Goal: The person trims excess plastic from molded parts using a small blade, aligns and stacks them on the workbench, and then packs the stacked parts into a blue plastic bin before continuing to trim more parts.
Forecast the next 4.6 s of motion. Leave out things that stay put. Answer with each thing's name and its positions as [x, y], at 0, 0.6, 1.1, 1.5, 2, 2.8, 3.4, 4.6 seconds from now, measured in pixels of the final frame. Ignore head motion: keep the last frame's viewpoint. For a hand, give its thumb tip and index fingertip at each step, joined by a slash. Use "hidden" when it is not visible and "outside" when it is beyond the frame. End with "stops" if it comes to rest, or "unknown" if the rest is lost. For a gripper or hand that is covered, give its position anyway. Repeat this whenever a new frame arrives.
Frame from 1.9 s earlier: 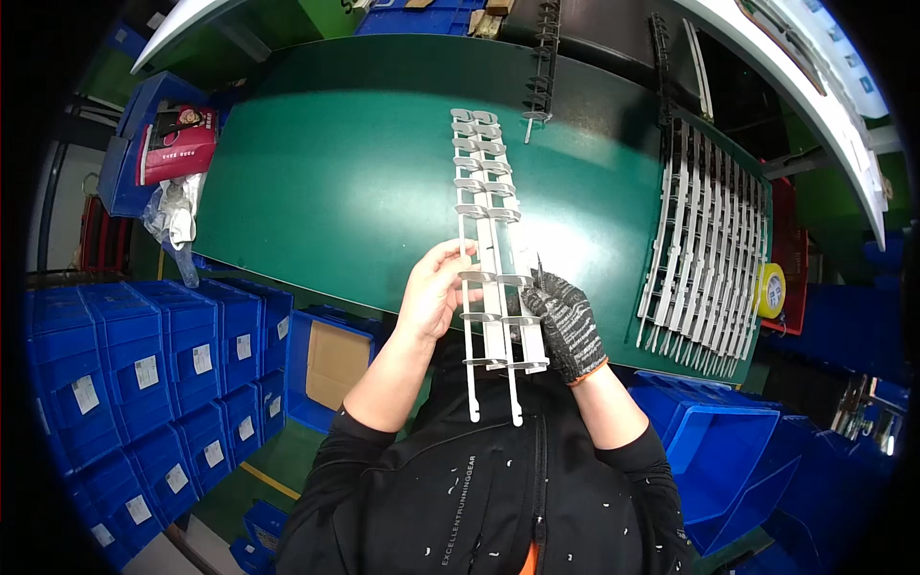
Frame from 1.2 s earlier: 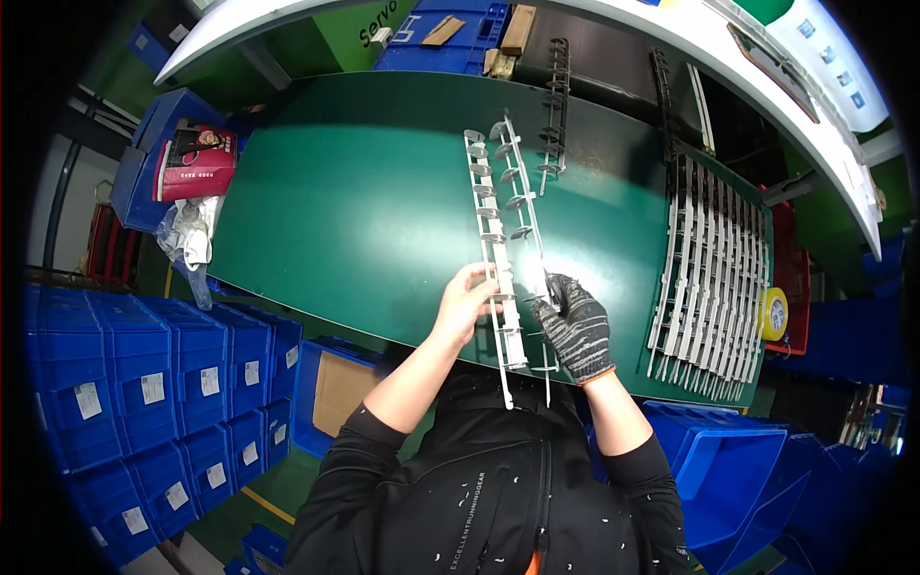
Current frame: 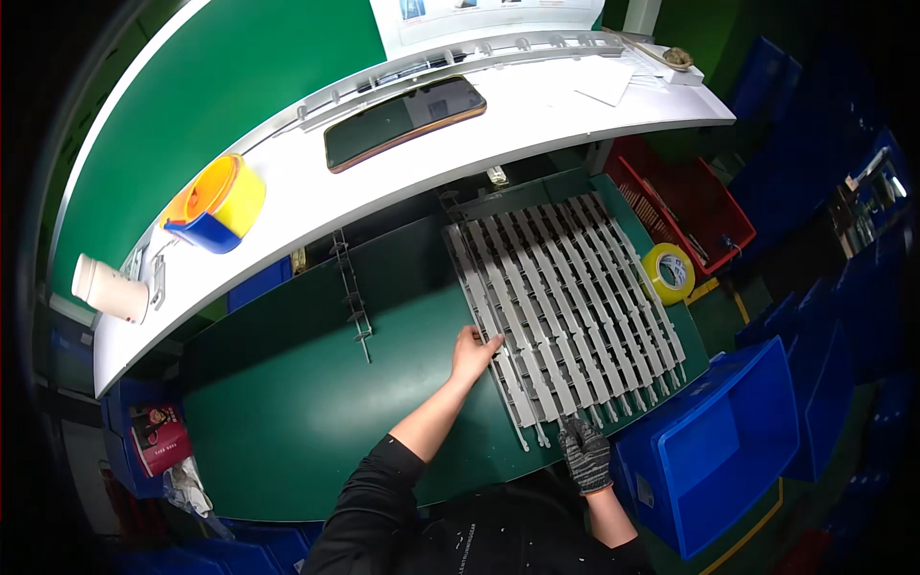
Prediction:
gray plastic louver strip: [349, 285] [357, 310] [363, 332] [365, 362] [374, 404] [420, 471] [401, 480] [414, 478]
gray plastic louver strip: [453, 208] [431, 256] [408, 306] [389, 352] [394, 404] stops
small trimming blade: hidden hidden hidden hidden [486, 463] [460, 403] [473, 407] [449, 465]
left hand: [500, 338]/[484, 334] [418, 216]/[409, 215] [376, 264]/[370, 261] [417, 425]/[410, 412] [391, 425]/[362, 411] [433, 507]/[453, 512] [408, 484]/[419, 459] [422, 484]/[436, 464]
right hand: [565, 434]/[568, 424] [585, 408]/[584, 399] [572, 402]/[571, 390] [511, 423]/[510, 407] [489, 479]/[488, 486] [444, 434]/[437, 431] [482, 423]/[474, 426] [464, 472]/[471, 464]

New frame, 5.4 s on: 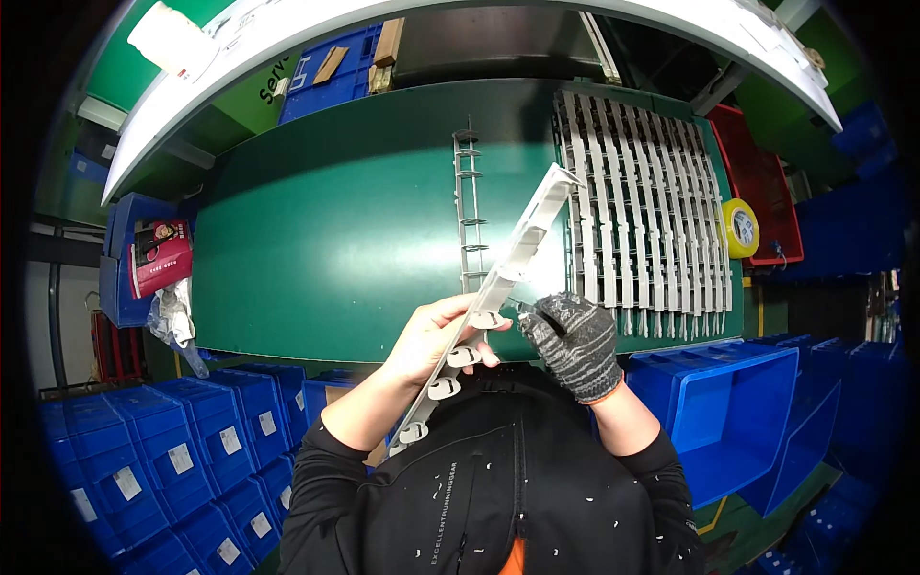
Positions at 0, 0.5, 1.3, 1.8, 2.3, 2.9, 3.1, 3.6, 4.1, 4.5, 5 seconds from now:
gray plastic louver strip: [487, 299] [490, 295] [523, 294] [536, 275] [545, 283] [507, 265] [507, 253] [558, 236] [508, 215] [500, 217] [510, 254]
small trimming blade: [520, 306] [529, 300] hidden hidden hidden [524, 274] [504, 299] [531, 276] [494, 288] [490, 300] [536, 246]
left hand: [486, 317]/[497, 308] [482, 313]/[500, 300] [495, 300]/[523, 311] [469, 322]/[492, 314] [476, 326]/[497, 322] [482, 329]/[480, 329] [486, 329]/[481, 324] [494, 327]/[492, 304] [452, 307]/[464, 310] [457, 304]/[468, 311] [454, 309]/[468, 321]
right hand: [531, 317]/[540, 317] [540, 314]/[547, 311] [595, 253]/[567, 242] [571, 278]/[564, 288] [549, 300]/[540, 295] [536, 288]/[535, 292] [520, 308]/[523, 306] [523, 291]/[523, 278] [509, 297]/[504, 298] [497, 312]/[497, 307] [532, 267]/[523, 271]

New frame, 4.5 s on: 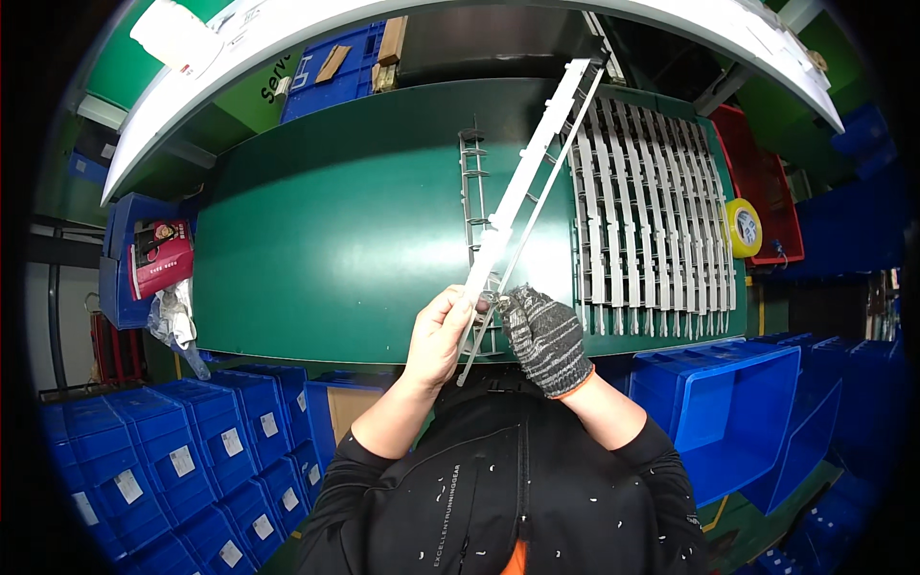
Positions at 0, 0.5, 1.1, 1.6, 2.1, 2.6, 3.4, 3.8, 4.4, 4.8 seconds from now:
gray plastic louver strip: [515, 216] [524, 253] [476, 237] [442, 218] [428, 224] [434, 217] stops
gray plastic louver strip: [474, 223] [474, 223] [474, 223] [474, 223] [477, 227] [443, 221] [441, 335] [445, 339] [445, 347] [447, 347]
small trimming blade: [500, 299] [547, 245] [496, 297] [467, 285] [470, 244] [472, 282] [481, 301] [490, 302] [499, 305] [491, 308]
left hand: [468, 304]/[478, 310] [464, 309]/[478, 320] [429, 294]/[461, 295] [396, 271]/[435, 273] [420, 291]/[426, 281] [366, 194]/[371, 186] [464, 270]/[471, 272] [475, 274]/[484, 280] [476, 280]/[485, 290] [480, 284]/[490, 292]
right hand: [508, 311]/[508, 307] [544, 266]/[534, 270] [505, 295]/[503, 299] [473, 290]/[477, 294] [471, 266]/[484, 241] [485, 293]/[489, 280] [497, 315]/[496, 307] [499, 318]/[498, 310] [507, 322]/[503, 313] [496, 323]/[493, 314]

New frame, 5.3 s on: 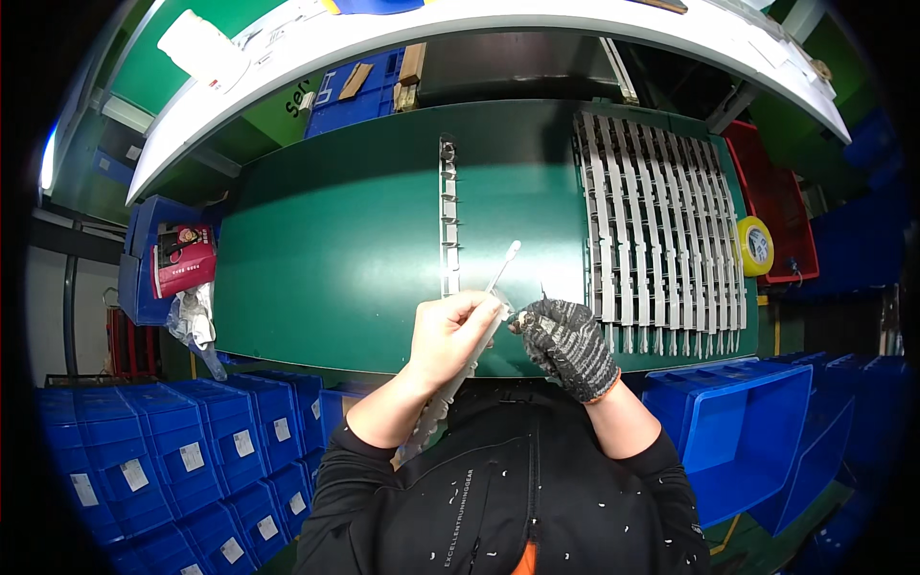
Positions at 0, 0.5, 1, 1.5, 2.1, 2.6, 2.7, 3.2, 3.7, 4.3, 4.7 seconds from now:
gray plastic louver strip: [457, 374] [255, 324] [450, 286] [491, 318] [476, 304] [476, 308] [476, 308] [477, 311] [481, 309] [493, 303] [496, 329]
small trimming blade: [543, 295] [539, 284] [535, 273] [531, 263] [507, 314] [527, 299] [521, 304] [506, 317] [553, 297] [554, 280] [554, 272]
left hand: [495, 305]/[499, 309] [137, 278]/[154, 297] [261, 332]/[287, 357] [492, 288]/[516, 318] [474, 278]/[492, 285] [472, 282]/[493, 292] [474, 285]/[494, 292] [476, 285]/[495, 292] [472, 282]/[482, 305] [499, 298]/[481, 319] [507, 304]/[500, 323]
right hand: [521, 322]/[522, 334] [533, 294]/[536, 288] [582, 239]/[581, 241] [529, 267]/[525, 254] [515, 329]/[523, 325] [536, 314]/[544, 314] [528, 321]/[536, 318] [515, 332]/[523, 327] [561, 316]/[548, 318] [532, 321]/[528, 329] [542, 294]/[537, 291]

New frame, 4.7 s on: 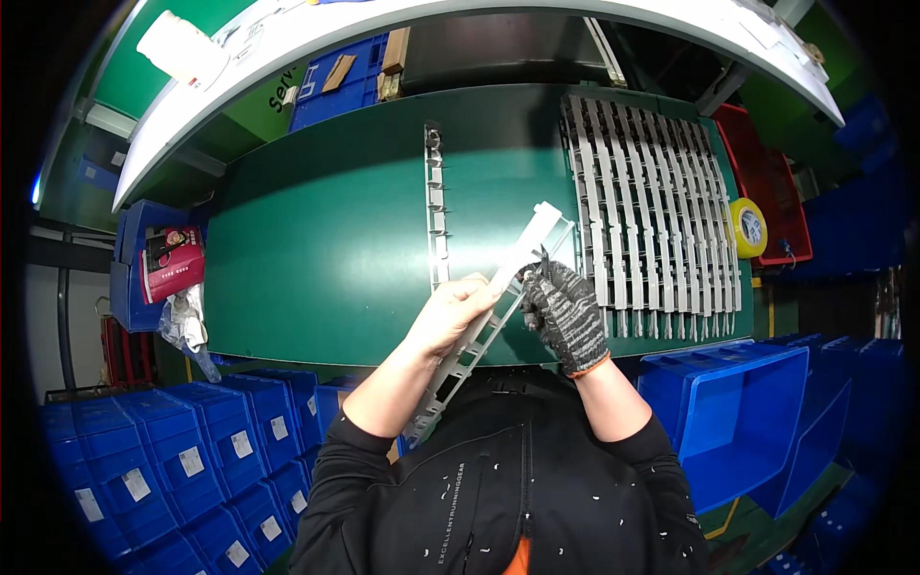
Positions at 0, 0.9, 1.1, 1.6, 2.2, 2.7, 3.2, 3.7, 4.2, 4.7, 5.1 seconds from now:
gray plastic louver strip: [437, 226] [437, 226] [437, 226] [437, 226] [437, 226] [400, 231] [256, 373] [420, 250] [452, 266] [459, 260] [488, 240]
gray plastic louver strip: [486, 316] [503, 224] [508, 228] [507, 223] [518, 229] [521, 208] [386, 385] [502, 237] [489, 269] [500, 260] [502, 241]
small trimming blade: [543, 256] [503, 278] [488, 317] [496, 291] [515, 264] [531, 257] [529, 263] [527, 271] [522, 290] [533, 275] hidden
left hand: [496, 291]/[490, 311] [437, 299]/[438, 330] [441, 293]/[446, 320] [463, 291]/[476, 301] [511, 326]/[503, 305] [418, 296]/[414, 289] [306, 405]/[292, 396] [434, 296]/[429, 269] [452, 293]/[466, 282] [456, 292]/[471, 280] [493, 306]/[497, 296]
right hand: [532, 279]/[526, 276] [513, 287]/[512, 284] [504, 326]/[495, 321] [507, 307]/[511, 303] [501, 286]/[521, 256] [540, 255]/[553, 242] [417, 366]/[422, 361] [523, 286]/[535, 273] [501, 310]/[499, 299] [520, 298]/[518, 285] [503, 306]/[517, 285]

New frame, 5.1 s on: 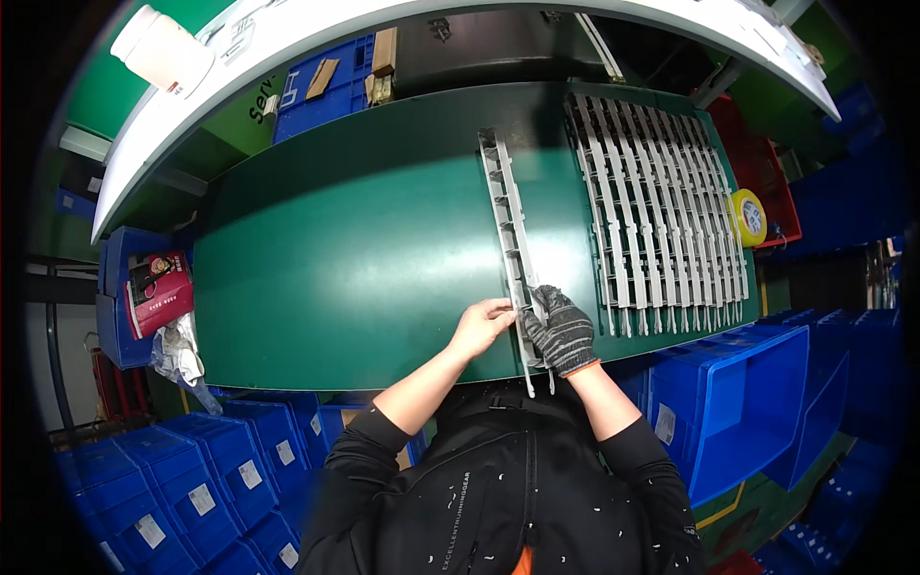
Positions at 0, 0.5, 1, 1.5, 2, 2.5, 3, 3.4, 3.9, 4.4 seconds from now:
gray plastic louver strip: [509, 247] [525, 224] [575, 203] stops
gray plastic louver strip: [522, 247] [532, 223] [582, 203] stops
gray plastic louver strip: hidden hidden hidden [435, 18] [535, 11] [508, 47] [446, 239] [429, 256] [471, 294] [449, 320]
gray plastic louver strip: hidden hidden hidden [557, 14] [557, 14] [536, 52] [478, 228] stops
small trimming blade: hidden hidden hidden hidden hidden hidden [634, 372] [551, 327] [547, 225] [512, 224]
left hand: [513, 314]/[514, 303] [535, 240]/[510, 222] [559, 179]/[543, 186] [437, 54]/[425, 32] [531, 46]/[537, 33] [479, 110]/[478, 106] [434, 322]/[440, 311] [441, 256]/[408, 235] [448, 354]/[433, 319] [442, 317]/[473, 310]
right hand: [527, 314]/[538, 291] [553, 317]/[574, 290] [618, 372]/[625, 370] [642, 378]/[639, 374] [633, 379]/[622, 379] [623, 372]/[625, 366] [631, 373]/[617, 378] [551, 346]/[543, 342] [522, 253]/[518, 251] [483, 257]/[482, 257]

